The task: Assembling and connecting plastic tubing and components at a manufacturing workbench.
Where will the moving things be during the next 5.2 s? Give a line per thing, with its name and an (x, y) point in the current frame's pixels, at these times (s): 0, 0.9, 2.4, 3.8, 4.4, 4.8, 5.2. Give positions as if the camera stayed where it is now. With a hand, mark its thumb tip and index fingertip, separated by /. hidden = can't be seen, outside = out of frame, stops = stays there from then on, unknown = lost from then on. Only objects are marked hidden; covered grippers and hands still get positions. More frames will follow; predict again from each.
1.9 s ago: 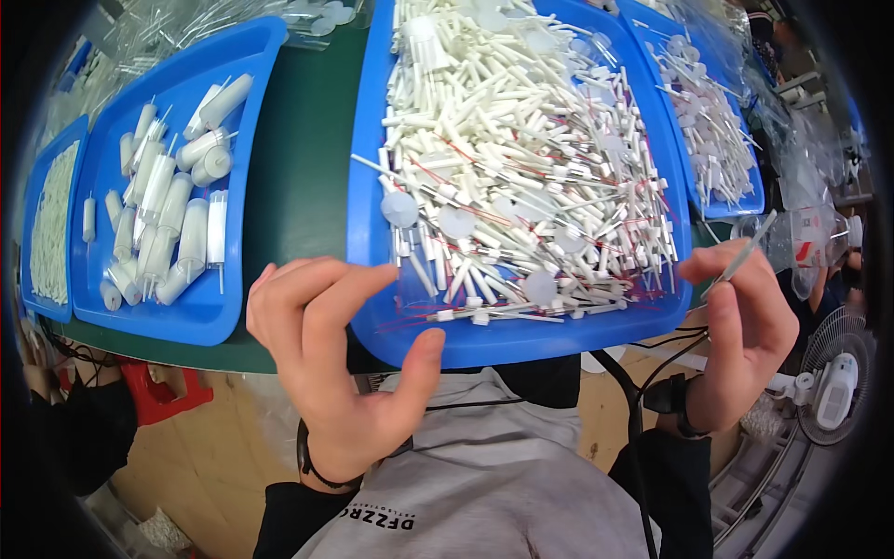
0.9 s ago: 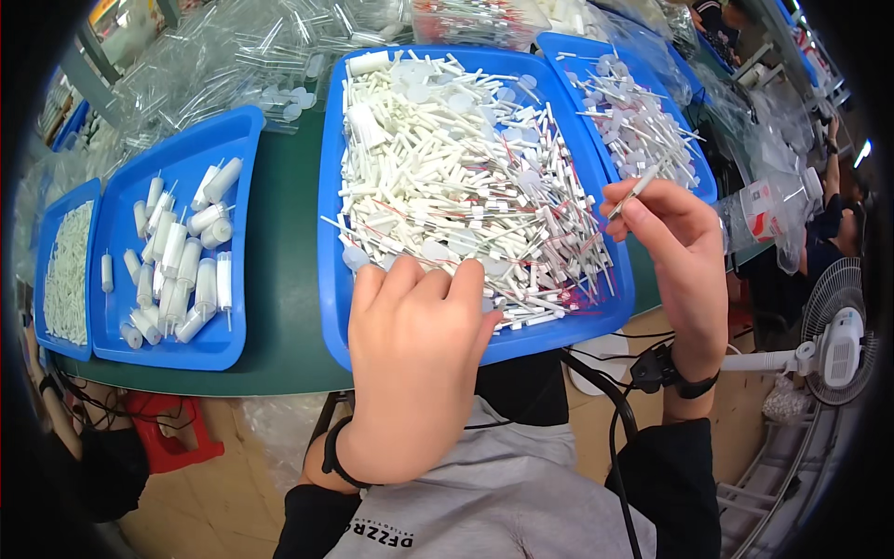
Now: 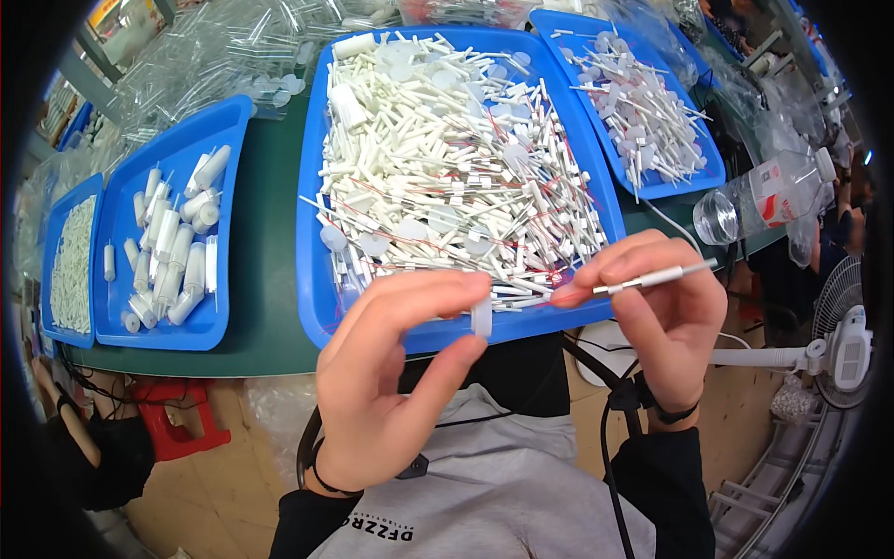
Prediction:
thin white tube with metal fitting and red wires: (654, 278) (602, 382) (571, 410) hidden hidden hidden hidden
translucent round plastic cap: (482, 317) (524, 372) (545, 418) hidden hidden hidden hidden
thin white tube with metal fitting and red wires: hidden hidden hidden hidden (585, 204) (545, 148) (532, 153)
left hand: (470, 342)/(466, 287) (510, 411)/(512, 345) (523, 428)/(544, 386) (403, 291)/(422, 267) (400, 295)/(415, 271) (401, 286)/(415, 266) (409, 296)/(414, 268)
right hand: (614, 295)/(608, 269) (554, 382)/(554, 357) (531, 435)/(553, 397) (612, 207)/(613, 170) (588, 217)/(591, 209) (549, 153)/(554, 153) (526, 161)/(533, 158)

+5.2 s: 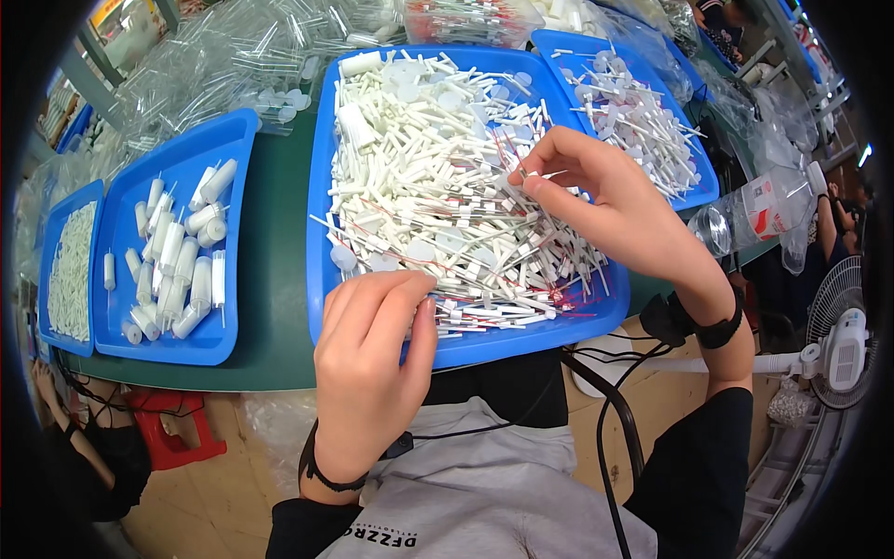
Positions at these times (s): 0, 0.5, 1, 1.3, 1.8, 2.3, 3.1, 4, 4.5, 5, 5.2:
thin white tube with metal fitting and red wires: (538, 176) (566, 178) (577, 308) (583, 324) (576, 361) (576, 354) (565, 383) (519, 356) (516, 325) (522, 322) (523, 322)
translucent round plastic cap: (511, 182) (524, 179) (514, 293) (508, 342) (505, 328) (520, 341) (551, 399) (489, 354) (479, 339) stops
left hand: (418, 312)/(425, 286) (440, 303)/(445, 261) (501, 312)/(502, 268) (493, 369)/(488, 293) (499, 364)/(495, 291) (508, 382)/(515, 314) (528, 404)/(546, 381) (490, 380)/(502, 326) (479, 363)/(481, 318) stops
right hand: (533, 184)/(538, 180) (563, 195)/(560, 183) (570, 322)/(578, 297) (575, 330)/(579, 308) (583, 370)/(582, 344) (589, 372)/(579, 332) (561, 401)/(567, 377) (540, 374)/(537, 358) (517, 64)/(543, 68) (492, 66)/(515, 80) (541, 94)/(543, 85)

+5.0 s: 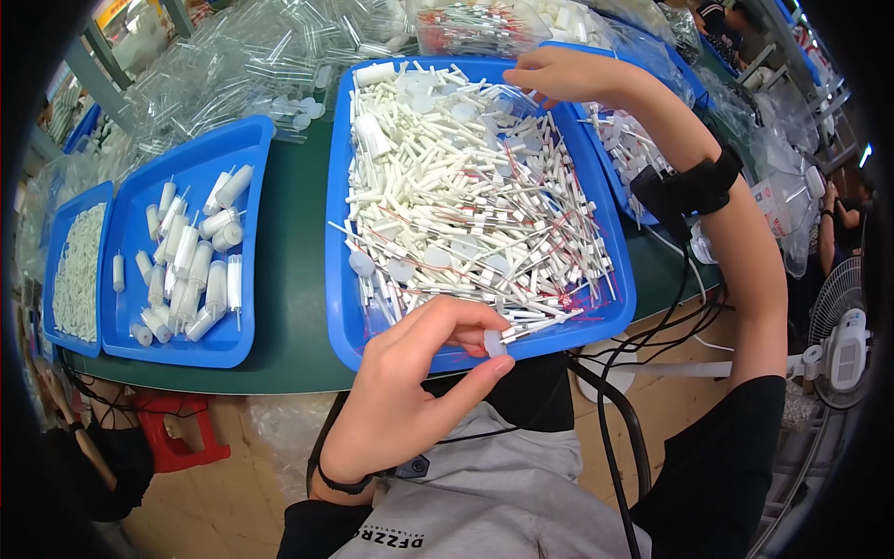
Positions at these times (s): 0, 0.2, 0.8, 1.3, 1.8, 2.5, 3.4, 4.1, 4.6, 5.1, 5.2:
thin white tube with metal fitting and red wires: (534, 326) (535, 325) (525, 324) (534, 326) (563, 364) (568, 384) (581, 409) (574, 409) (615, 263) hidden hidden
translucent round plastic cap: (494, 344) (494, 342) (491, 339) (488, 350) (510, 387) (533, 402) (563, 413) (551, 416) (586, 257) (677, 90) hidden
short white sleeve: hidden hidden hidden hidden (616, 353) (588, 380) (589, 408) (597, 405) (638, 267) hidden hidden
left hand: (494, 366)/(496, 323) (494, 365)/(495, 322) (492, 361)/(490, 317) (500, 371)/(495, 324) (507, 409)/(516, 374) (525, 424)/(540, 389) (551, 425)/(550, 406) (540, 423)/(538, 406) (481, 345)/(468, 296) (453, 311)/(450, 275) (454, 311)/(450, 275)
right hand: (501, 78)/(523, 91) (548, 105)/(550, 96) (547, 118)/(551, 101) (596, 284)/(590, 257) (614, 363)/(621, 334) (591, 383)/(603, 367) (579, 419)/(599, 399) (595, 411)/(607, 390) (644, 283)/(642, 268) (710, 124)/(692, 114) (704, 126)/(688, 114)

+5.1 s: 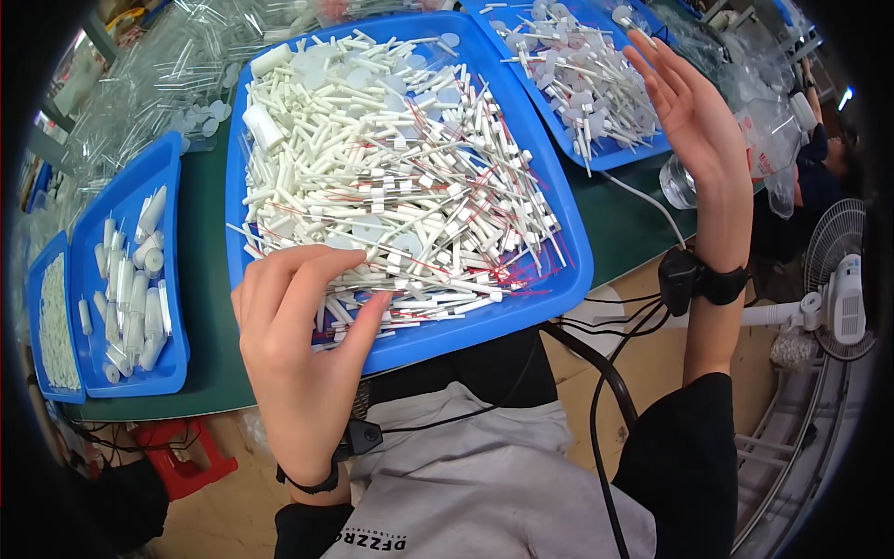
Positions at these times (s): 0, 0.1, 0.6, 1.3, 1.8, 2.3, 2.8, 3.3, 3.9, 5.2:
thin white tube with metal fitting and red wires: hidden hidden hidden (523, 210) (477, 234) (622, 247) (616, 468) (553, 421) (516, 413) (497, 483)
translucent round plastic cap: (407, 245) (407, 245) (407, 245) (407, 245) (416, 249) (416, 291) (466, 423) (476, 413) (467, 407) (471, 492)
left hand: (371, 303)/(352, 266) (373, 303)/(352, 266) (359, 303)/(346, 271) (374, 303)/(359, 271) (413, 282)/(398, 247) (426, 330)/(390, 297) (496, 479)/(437, 387) (493, 471)/(453, 397) (484, 453)/(446, 395) (462, 504)/(440, 489)
right hand: (667, 49)/(644, 42) (660, 52)/(639, 42) (528, 228)/(516, 205) (550, 220)/(543, 200) (507, 246)/(499, 222) (568, 269)/(583, 240) (539, 473)/(576, 437) (507, 420)/(508, 398) (521, 394)/(501, 362) (499, 492)/(480, 466)

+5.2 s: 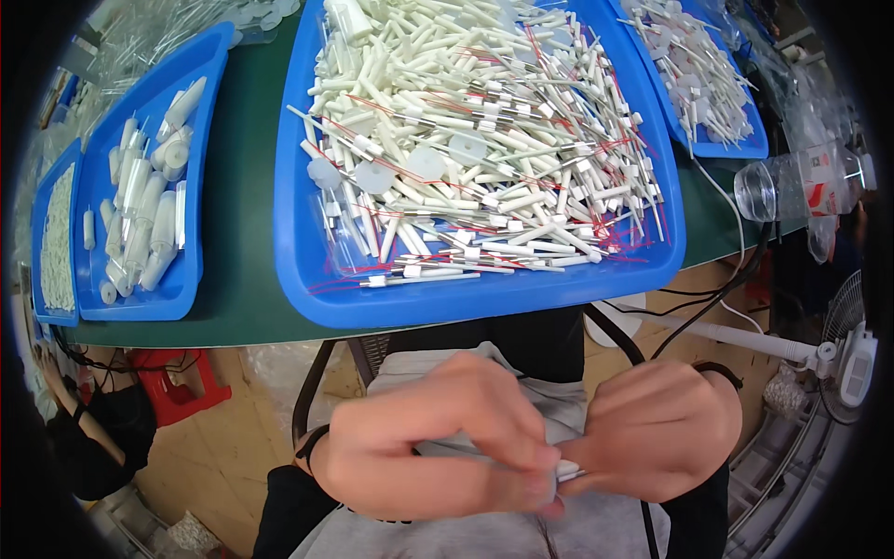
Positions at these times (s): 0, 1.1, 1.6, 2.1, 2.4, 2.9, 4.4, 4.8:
thin white tube with metal fitting and red wires: (570, 471) (362, 357) (358, 341) (353, 329) (354, 330) (353, 323) (472, 409) (487, 415)
translucent round plastic cap: (548, 482) (296, 358) (293, 342) (289, 330) (290, 329) (289, 325) (422, 410) (444, 422)
short white sleeve: hidden hidden hidden (452, 233) (464, 247) (461, 310) (505, 405) (512, 408)
left hand: (519, 491)/(516, 478) (360, 401)/(265, 342) (349, 382)/(266, 322) (343, 365)/(262, 309) (341, 362)/(262, 309) (349, 361)/(259, 317) (452, 440)/(387, 404) (462, 444)/(417, 424)
right hand: (563, 481)/(555, 450) (467, 352)/(468, 253) (484, 361)/(481, 254) (480, 349)/(461, 244) (473, 355)/(462, 260) (500, 328)/(468, 306) (501, 416)/(522, 420) (520, 427)/(544, 414)

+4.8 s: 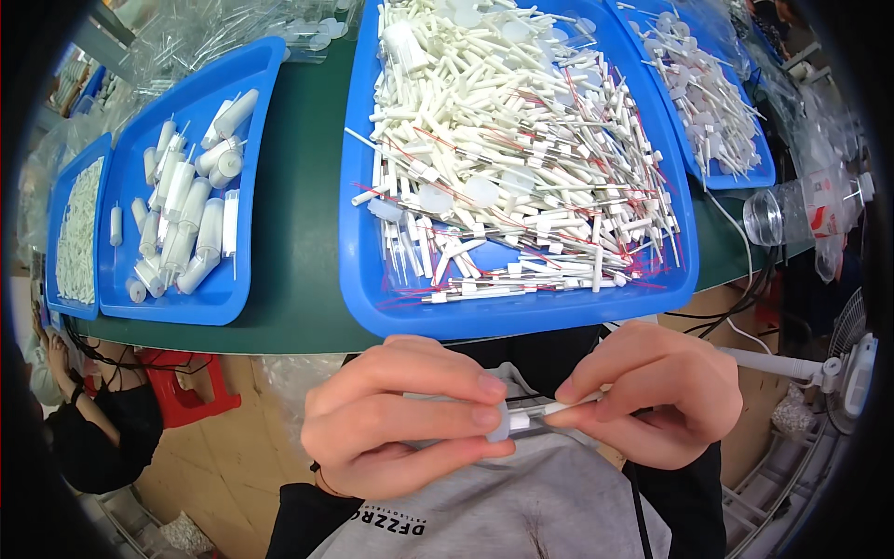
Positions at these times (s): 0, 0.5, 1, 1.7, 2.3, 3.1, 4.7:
thin white tube with metal fitting and red wires: (534, 415) (534, 407) (681, 210) hidden hidden hidden hidden
translucent round plastic cap: (497, 421) (490, 412) (665, 172) hidden hidden hidden hidden
translucent round plastic cap: hidden hidden hidden hidden hidden (583, 142) (490, 300)
left hand: (505, 444)/(477, 421) (504, 443)/(479, 412) (472, 352)/(494, 297) (485, 260)/(496, 237) (484, 260)/(497, 237) (492, 265)/(498, 212) (511, 326)/(476, 278)
right hand: (562, 425)/(584, 411) (572, 434)/(592, 406) (699, 224)/(727, 244) (609, 215)/(607, 176) (624, 102)/(618, 85) (608, 216)/(589, 155) (599, 205)/(611, 187)

